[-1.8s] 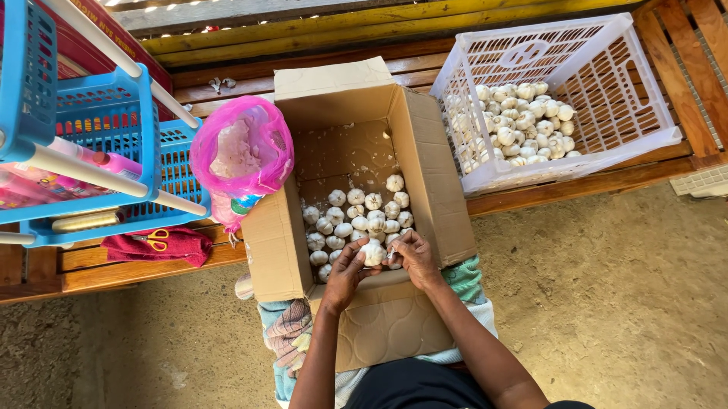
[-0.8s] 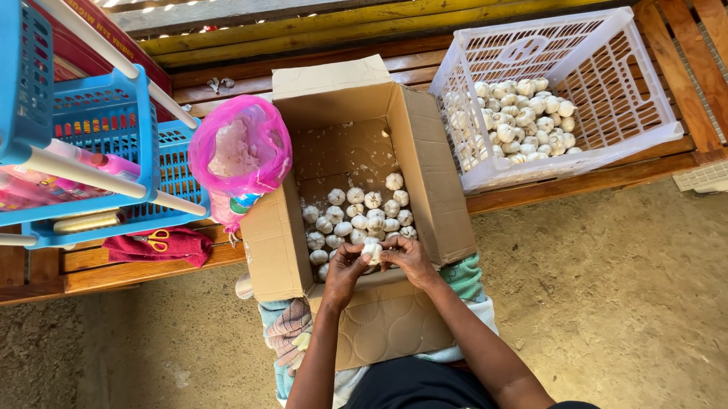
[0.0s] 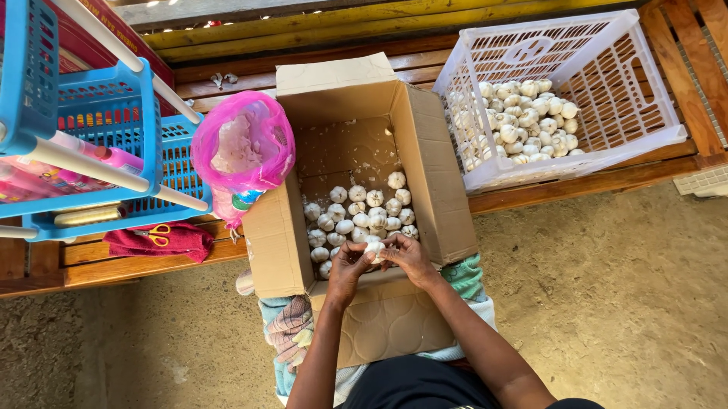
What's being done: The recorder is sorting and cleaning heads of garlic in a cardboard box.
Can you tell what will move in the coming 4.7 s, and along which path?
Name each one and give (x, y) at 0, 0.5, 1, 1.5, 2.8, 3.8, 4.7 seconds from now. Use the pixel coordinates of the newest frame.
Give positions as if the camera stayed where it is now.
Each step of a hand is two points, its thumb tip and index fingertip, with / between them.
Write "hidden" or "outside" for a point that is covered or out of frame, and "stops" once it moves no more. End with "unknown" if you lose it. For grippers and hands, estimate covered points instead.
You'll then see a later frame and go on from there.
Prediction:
white garlic head: (374, 251) (375, 248) (469, 166) hidden hidden hidden hidden
white garlic head: (397, 180) (397, 180) (397, 180) (397, 180) hidden (381, 246) (377, 248)
left hand: (370, 254)/(365, 248) (359, 248)/(364, 248) (348, 253)/(352, 248) (351, 261)/(354, 251) (350, 261)/(353, 250) (378, 257)/(370, 239) (380, 261)/(373, 242)
right hand: (384, 249)/(381, 245) (381, 256)/(375, 237) (477, 169)/(469, 163) (418, 127)/(417, 121) (394, 199)/(387, 182) (386, 260)/(384, 239) (387, 253)/(383, 239)

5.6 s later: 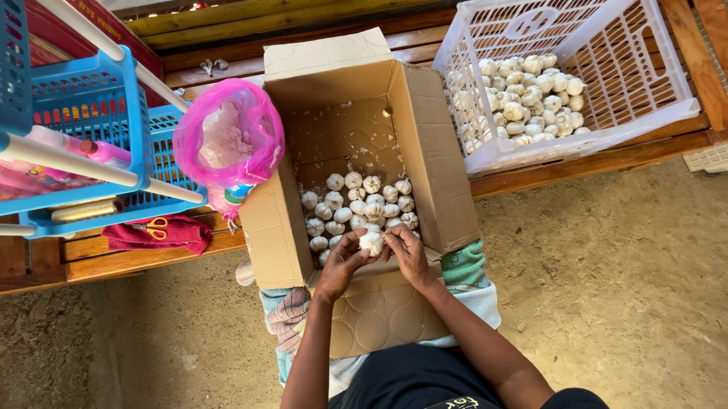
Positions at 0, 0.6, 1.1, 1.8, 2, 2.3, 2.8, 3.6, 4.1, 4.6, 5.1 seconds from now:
white garlic head: (371, 242) (367, 240) (371, 242) (499, 130) hidden hidden hidden hidden hidden hidden hidden
white garlic head: (372, 184) (372, 184) (372, 184) (372, 184) (372, 184) (367, 181) (370, 187) (370, 232) (370, 235) (415, 187) hidden
left hand: (367, 250)/(366, 232) (355, 240)/(361, 231) (357, 236)/(371, 245) (336, 241)/(334, 238) (340, 242)/(337, 239) (340, 242)/(337, 240) (344, 243)/(342, 238) (369, 246)/(358, 225) (360, 241)/(359, 232) (340, 236)/(341, 230) (342, 238)/(344, 233)
right hand: (389, 235)/(384, 236) (383, 244)/(385, 234) (380, 246)/(375, 232) (501, 141)/(495, 126) (458, 142)/(450, 130) (362, 177)/(363, 165) (366, 197)/(367, 180) (382, 232)/(372, 220) (375, 244)/(369, 224) (417, 195)/(416, 177) (382, 176)/(381, 166)

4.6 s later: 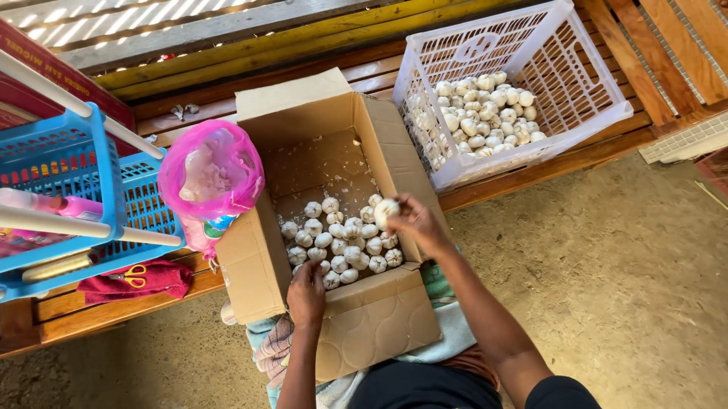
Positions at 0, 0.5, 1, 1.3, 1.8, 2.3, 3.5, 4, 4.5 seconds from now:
white garlic head: (375, 200) (369, 205) (363, 209) (360, 211) (343, 239) hidden (342, 266) (417, 163) hidden
left hand: (322, 267)/(322, 262) (324, 269)/(325, 264) (324, 269)/(325, 264) (326, 269)/(326, 264) (321, 272)/(319, 260) (322, 270)/(319, 260) (335, 275)/(329, 276) stops
right hand: (390, 219)/(388, 202) (357, 204)/(355, 194) (358, 214)/(363, 198) (358, 217)/(360, 206) (346, 253)/(343, 243) (331, 280)/(324, 264) (348, 254)/(333, 259) (434, 162)/(408, 160) (363, 194)/(357, 192)

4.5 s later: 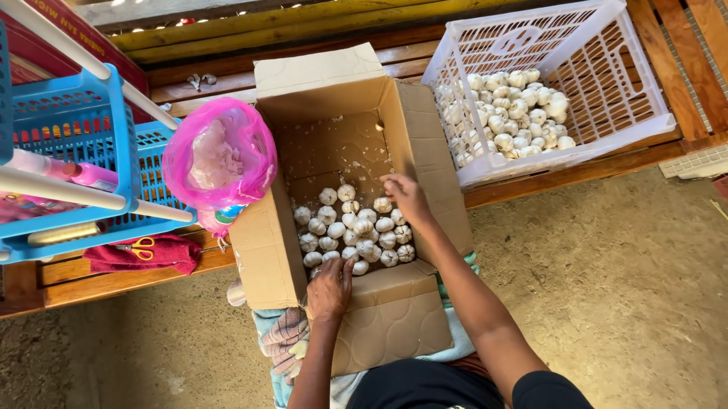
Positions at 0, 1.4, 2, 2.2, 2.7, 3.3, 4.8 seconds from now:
white garlic head: (383, 204) (380, 264) (366, 266) stops
left hand: (352, 262)/(345, 268) (351, 261)/(345, 265) (367, 271)/(356, 260) (370, 272)/(357, 261) (366, 275)/(347, 260) stops
right hand: (388, 183)/(382, 180) (386, 252)/(368, 230) (369, 260)/(356, 233) (369, 261)/(354, 234) (362, 257)/(346, 249) (359, 257)/(345, 252) (363, 262)/(348, 252)

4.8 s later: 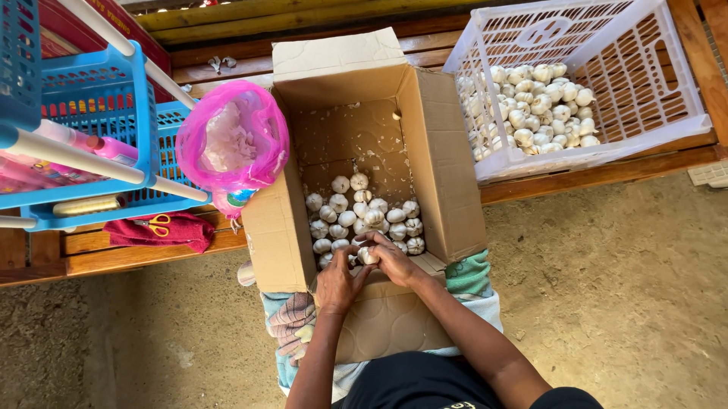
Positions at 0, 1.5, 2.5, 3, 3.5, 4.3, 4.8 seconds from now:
white garlic head: (373, 217) hidden (370, 238) (367, 236) (371, 234) (373, 238) (370, 242)
left hand: (372, 266)/(352, 248) (347, 245)/(344, 240) (382, 247)/(365, 236) (359, 237)/(366, 234) (367, 239)/(369, 232) (371, 247)/(363, 232) (371, 245)/(364, 235)
right hand: (371, 251)/(356, 240) (372, 216)/(363, 199) (390, 230)/(387, 228) (376, 252)/(370, 231) (378, 243)/(379, 238) stops

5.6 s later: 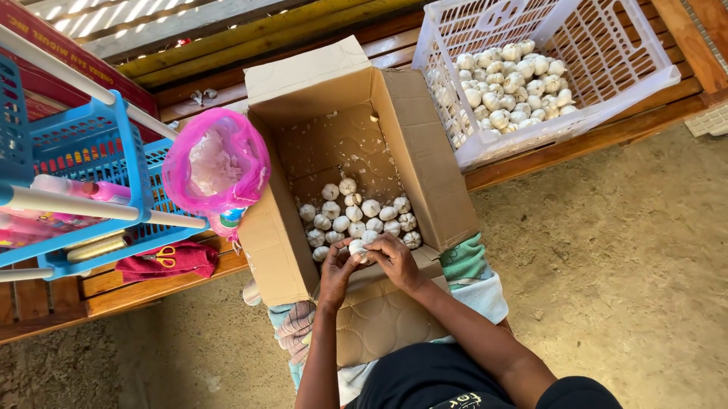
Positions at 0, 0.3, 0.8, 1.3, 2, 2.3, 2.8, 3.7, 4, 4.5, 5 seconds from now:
white garlic head: (358, 248) (360, 251) (352, 250) (346, 246) (366, 246) (383, 222) (512, 94) hidden hidden hidden hidden
white garlic head: (388, 212) (388, 212) (388, 212) (388, 212) (388, 212) (388, 212) (388, 212) (376, 211) (375, 238) (379, 244) (378, 250)
left hand: (359, 255)/(352, 240) (367, 260)/(356, 240) (359, 255)/(348, 241) (345, 253)/(339, 235) (362, 255)/(357, 239) (334, 253)/(331, 244) (335, 250)/(333, 245) (342, 248)/(340, 243) (366, 243)/(366, 231) (378, 253)/(372, 239) (365, 246)/(366, 247)
right hand: (368, 254)/(368, 246) (370, 250)/(374, 248) (376, 244)/(376, 244) (370, 253)/(372, 249) (367, 253)/(372, 250) (390, 226)/(394, 225) (512, 109)/(521, 99) (378, 222)/(380, 207) (374, 255)/(374, 239) (379, 259)/(384, 236) (378, 263)/(379, 244)

